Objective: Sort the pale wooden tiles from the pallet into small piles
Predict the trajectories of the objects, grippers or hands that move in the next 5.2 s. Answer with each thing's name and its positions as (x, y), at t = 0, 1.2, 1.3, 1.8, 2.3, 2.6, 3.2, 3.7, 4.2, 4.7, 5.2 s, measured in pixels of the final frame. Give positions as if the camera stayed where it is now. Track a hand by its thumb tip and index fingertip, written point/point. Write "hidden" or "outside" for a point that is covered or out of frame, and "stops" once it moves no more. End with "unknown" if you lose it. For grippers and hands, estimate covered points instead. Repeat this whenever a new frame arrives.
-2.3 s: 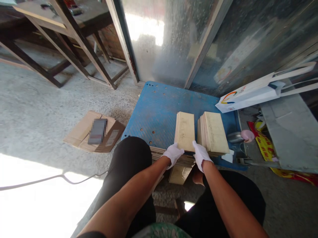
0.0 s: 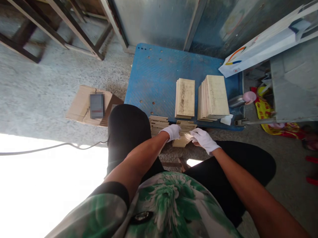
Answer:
pale wooden tile with dark stains: (186, 98) (186, 98) (186, 98) (186, 98) (188, 99) (189, 102) (194, 101) (200, 120) (188, 137) (182, 138) (182, 133)
right hand: (189, 133)/(191, 134) (194, 123)/(192, 127) (196, 119)/(194, 120) (193, 110)/(191, 111) (195, 111)/(195, 115) (197, 116)/(197, 116) (201, 124)/(198, 123) (212, 114)/(213, 110) (198, 139)/(196, 138) (187, 140)/(187, 140) (192, 123)/(190, 122)

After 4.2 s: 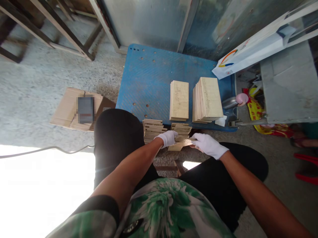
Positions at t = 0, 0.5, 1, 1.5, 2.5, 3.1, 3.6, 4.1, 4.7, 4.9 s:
pale wooden tile with dark stains: (182, 143) (176, 143) (175, 140) (175, 140) (175, 140) (175, 140) hidden hidden hidden hidden
pale wooden tile: (180, 100) (180, 100) (180, 100) (180, 100) (184, 107) (179, 120) (188, 137) (181, 145) (179, 143) (176, 144)
left hand: (175, 145)/(179, 142) (177, 143)/(176, 141) (179, 133)/(178, 134) (176, 118)/(174, 109) (184, 117)/(179, 119) (177, 107)/(177, 108) (191, 134)/(190, 132) (181, 145)/(182, 145) (182, 141)/(180, 141) (184, 127)/(184, 128)
right hand: (193, 142)/(191, 141) (183, 143)/(183, 143) (187, 126)/(185, 125) (187, 114)/(185, 118) (193, 119)/(193, 120) (189, 137)/(190, 137) (203, 128)/(203, 127) (189, 143)/(188, 143) (183, 134)/(182, 134) (186, 124)/(185, 122)

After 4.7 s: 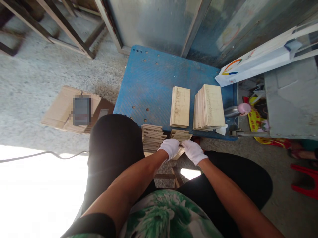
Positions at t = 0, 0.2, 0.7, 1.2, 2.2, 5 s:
pale wooden tile: (181, 106) (181, 106) (181, 106) (183, 107) (184, 122) (175, 153)
left hand: (182, 149)/(180, 149) (186, 135)/(185, 136) (179, 126)/(175, 116) (182, 124)/(180, 118) (177, 111)/(178, 114) (177, 127)/(174, 119)
right hand: (184, 142)/(182, 141) (187, 132)/(186, 130) (186, 124)/(185, 127) unknown

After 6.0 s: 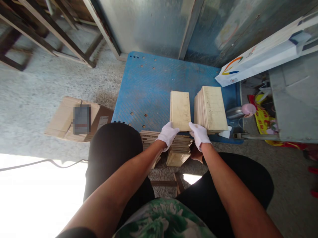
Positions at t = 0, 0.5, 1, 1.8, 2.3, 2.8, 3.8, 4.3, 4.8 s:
pale wooden tile: (181, 111) (182, 112) (178, 131) (186, 168) (178, 169) (174, 168) (174, 162) stops
left hand: (180, 131)/(180, 124) (180, 127)/(178, 125) (169, 114)/(174, 114) (195, 156)/(193, 153) unknown
right hand: (189, 123)/(189, 125) (191, 120)/(192, 123) (192, 144)/(193, 146) (207, 156)/(206, 151) (187, 165)/(189, 167) unknown

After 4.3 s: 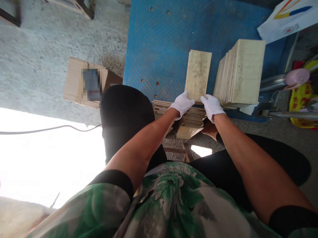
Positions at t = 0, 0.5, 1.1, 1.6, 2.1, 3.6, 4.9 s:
pale wooden tile with dark stains: (199, 76) (201, 75) (205, 75) (202, 98) (210, 128) (184, 134) (184, 134)

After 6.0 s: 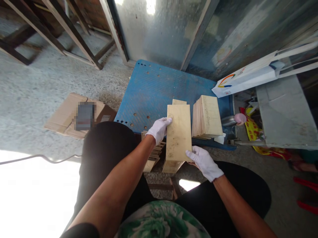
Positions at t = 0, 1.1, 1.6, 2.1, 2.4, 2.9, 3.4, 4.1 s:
pale wooden tile: (178, 132) (178, 164) (174, 166) stops
pale wooden tile: (179, 102) (179, 102) (179, 102) (179, 102) (179, 102) (179, 102) (179, 114) (180, 112)
left hand: (174, 119)/(174, 120) (172, 168)/(175, 165) (166, 162)/(173, 162) (175, 150)/(178, 149) (174, 135)/(174, 130) (175, 134)/(175, 127) (177, 133)/(176, 125) (176, 122)/(176, 121)
right hand: (186, 152)/(187, 152) (189, 165)/(190, 165) (179, 168)/(182, 168) (179, 166)/(178, 166) (179, 150)/(177, 152) (185, 133)/(186, 128) (183, 131)/(182, 129) (187, 121)/(187, 122)

